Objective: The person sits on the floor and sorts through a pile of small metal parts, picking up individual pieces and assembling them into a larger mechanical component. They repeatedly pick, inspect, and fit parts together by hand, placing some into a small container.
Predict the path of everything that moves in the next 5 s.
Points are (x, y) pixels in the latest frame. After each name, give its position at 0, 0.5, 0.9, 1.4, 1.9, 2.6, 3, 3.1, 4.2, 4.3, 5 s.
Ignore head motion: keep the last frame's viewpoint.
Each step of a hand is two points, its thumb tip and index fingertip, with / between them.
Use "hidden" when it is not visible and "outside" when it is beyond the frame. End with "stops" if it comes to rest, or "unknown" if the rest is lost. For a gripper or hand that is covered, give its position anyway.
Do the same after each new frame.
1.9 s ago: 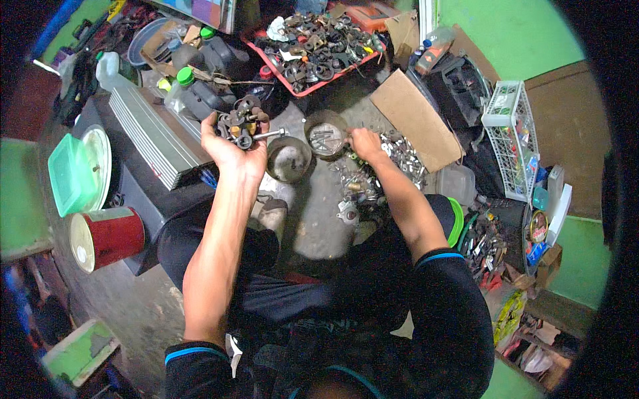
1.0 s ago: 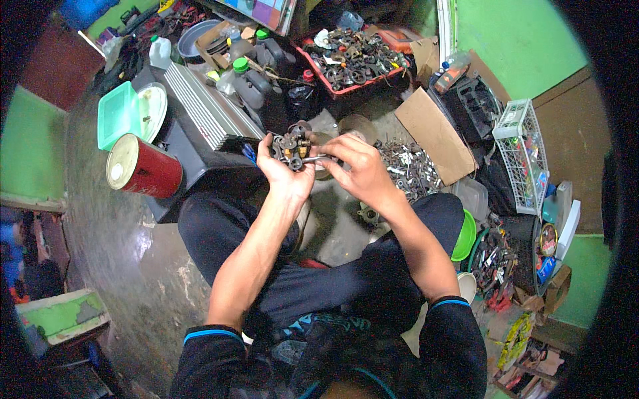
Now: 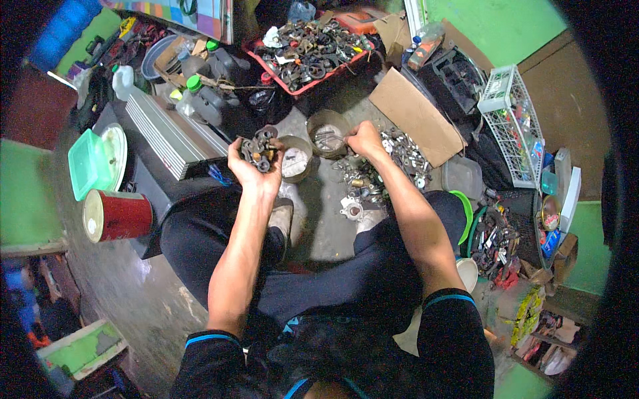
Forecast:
handful of small metal parts: (260, 149) (272, 153) (279, 163) (277, 167) (277, 171) (270, 165) (274, 165) (279, 164) (290, 169) (285, 173) (279, 165)
dark round metal disc: hidden hidden hidden (289, 149) (338, 106) hidden hidden hidden hidden hidden hidden
left hand: (237, 138)/(260, 128) (253, 137)/(280, 132) (254, 141)/(277, 140) (258, 143)/(283, 146) (261, 144)/(286, 151) (255, 142)/(277, 148) (259, 142)/(282, 147) (261, 139)/(285, 143) (271, 143)/(293, 150) (273, 144)/(293, 152) (259, 141)/(284, 146)
right hand: (345, 136)/(349, 133) (344, 120)/(341, 113) (316, 148)/(314, 134) (305, 154)/(307, 146) (346, 109)/(346, 105) (338, 133)/(341, 127) (344, 124)/(349, 118) (337, 117)/(340, 112) (302, 141)/(303, 136) (318, 122)/(320, 117) (306, 156)/(296, 138)

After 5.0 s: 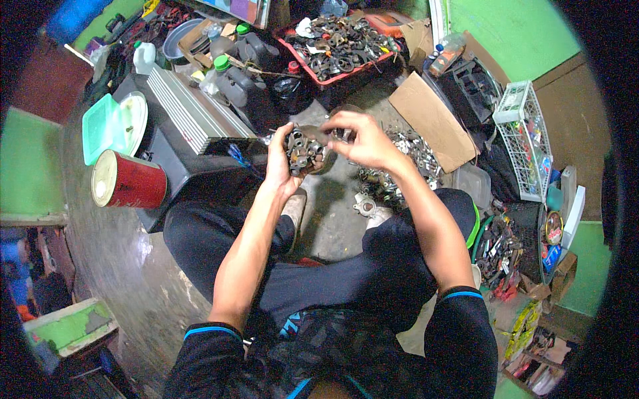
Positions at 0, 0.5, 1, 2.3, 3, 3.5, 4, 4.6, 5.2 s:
handful of small metal parts: (304, 150) (305, 156) (308, 155) (298, 150) (283, 144) (285, 143) (275, 142) (274, 141) (279, 138)
left hand: (287, 124)/(311, 132) (295, 127)/(316, 139) (296, 127)/(315, 140) (278, 126)/(299, 134) (260, 123)/(284, 126) (261, 126)/(279, 133) (251, 127)/(271, 127) (250, 126)/(272, 126) (258, 122)/(278, 129)
right hand: (332, 143)/(324, 125) (327, 156)/(315, 142) (360, 127)/(358, 116) (331, 128)/(329, 116) (321, 133)/(320, 123) (306, 154)/(307, 144) (320, 132)/(318, 125) (312, 128)/(312, 121) (295, 140)/(294, 134)

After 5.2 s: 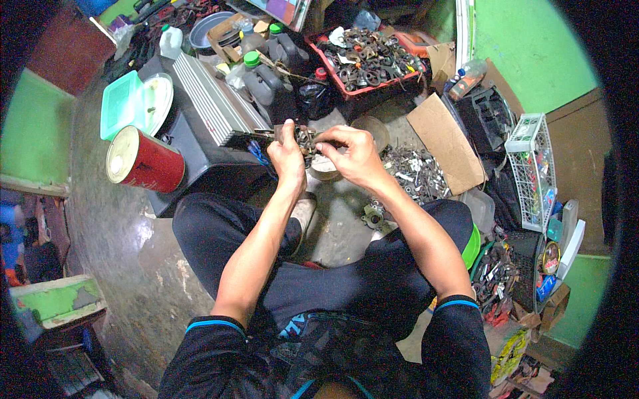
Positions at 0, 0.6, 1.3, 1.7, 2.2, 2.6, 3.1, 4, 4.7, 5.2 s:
left hand: (286, 121)/(304, 132) (282, 123)/(300, 129) (281, 123)/(300, 140) (285, 124)/(303, 145) (281, 124)/(299, 140) (276, 126)/(293, 129) (278, 129)/(293, 127) (270, 131)/(286, 126) (281, 128)/(295, 128) (284, 128)/(296, 128)
right hand: (323, 145)/(322, 139) (337, 130)/(338, 122) (315, 154)/(317, 142) (318, 147)/(321, 141) (335, 134)/(338, 127) (328, 137)/(330, 129) (314, 150)/(317, 138) (331, 134)/(334, 129) (329, 153)/(316, 139) (330, 133)/(329, 127)

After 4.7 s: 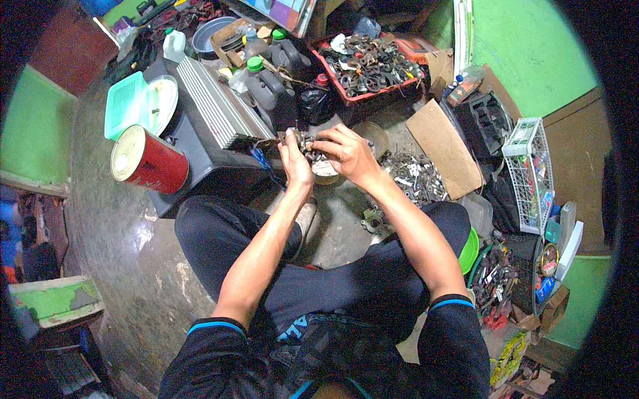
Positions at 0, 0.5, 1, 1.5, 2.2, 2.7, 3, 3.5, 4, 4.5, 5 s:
handful of small metal parts: (306, 146) (308, 147) (303, 143) (305, 145) (318, 152) (306, 146) (304, 146) (311, 147) (314, 150) (309, 149) (305, 146)
left hand: (283, 132)/(296, 133) (286, 132)/(297, 133) (283, 132)/(289, 130) (282, 131)/(292, 130) (302, 129)/(317, 141) (285, 128)/(308, 135) (284, 126)/(308, 132) (292, 124)/(310, 133) (299, 128)/(312, 143) (291, 129)/(308, 139) (287, 129)/(303, 139)
right hand: (330, 157)/(317, 144) (331, 137)/(330, 132) (337, 137)/(335, 130) (330, 147)/(327, 139) (325, 139)/(325, 131) (344, 129)/(345, 119) (341, 130)/(342, 121) (327, 151)/(325, 140) (323, 155)/(326, 145) (337, 132)/(339, 123) (324, 142)/(326, 131)

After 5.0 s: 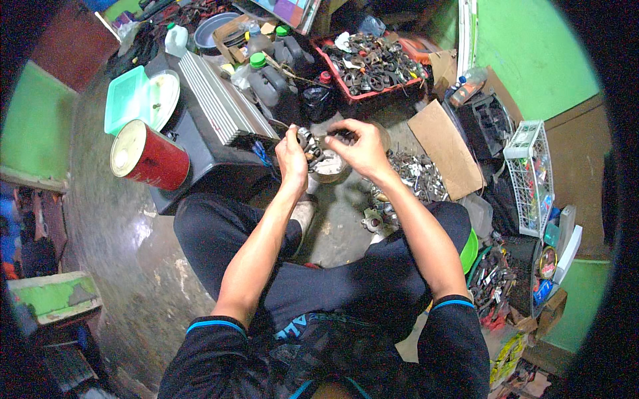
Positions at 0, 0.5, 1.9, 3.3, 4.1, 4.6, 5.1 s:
left hand: (290, 126)/(306, 136) (296, 127)/(304, 149) (290, 125)/(301, 146) (290, 127)/(310, 127) (288, 124)/(307, 126) (287, 127)/(306, 126) (280, 132)/(297, 130)
right hand: (328, 140)/(330, 129) (343, 126)/(344, 120) (353, 134)/(352, 125) (341, 134)/(343, 125) (342, 126)/(344, 120) (345, 128)/(347, 117) (324, 159)/(322, 147)

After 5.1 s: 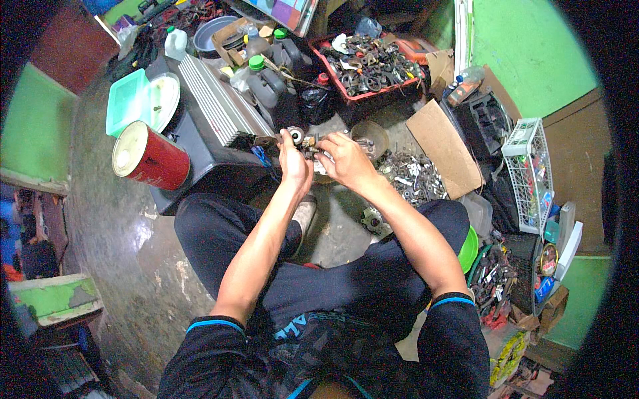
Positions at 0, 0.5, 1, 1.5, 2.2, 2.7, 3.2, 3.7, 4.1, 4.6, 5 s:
handful of small metal parts: (304, 143) (300, 143) (302, 140) (295, 141) (297, 140) (298, 140) (302, 140) (294, 140) (289, 138) (292, 140) (293, 142)
short steel bolt: hidden hidden hidden hidden (309, 143) (311, 144) (311, 149) (316, 148) (352, 136) (347, 141) hidden
left hand: (278, 133)/(295, 131) (276, 133)/(286, 132) (285, 129)/(293, 129) (283, 128)/(287, 128) (277, 128)/(288, 127) (279, 127)/(290, 127) (284, 128)/(297, 127) (273, 129)/(282, 130) (266, 126)/(277, 129) (269, 129)/(282, 131) (273, 129)/(282, 130)
right hand: (322, 159)/(320, 147) (317, 159)/(319, 153) (317, 158)/(320, 152) (330, 141)/(329, 136) (342, 143)/(339, 134) (336, 139)/(333, 126) (323, 151)/(322, 140) (329, 150)/(333, 143) (347, 140)/(351, 134) (345, 145)/(345, 136) (345, 151)/(346, 145)

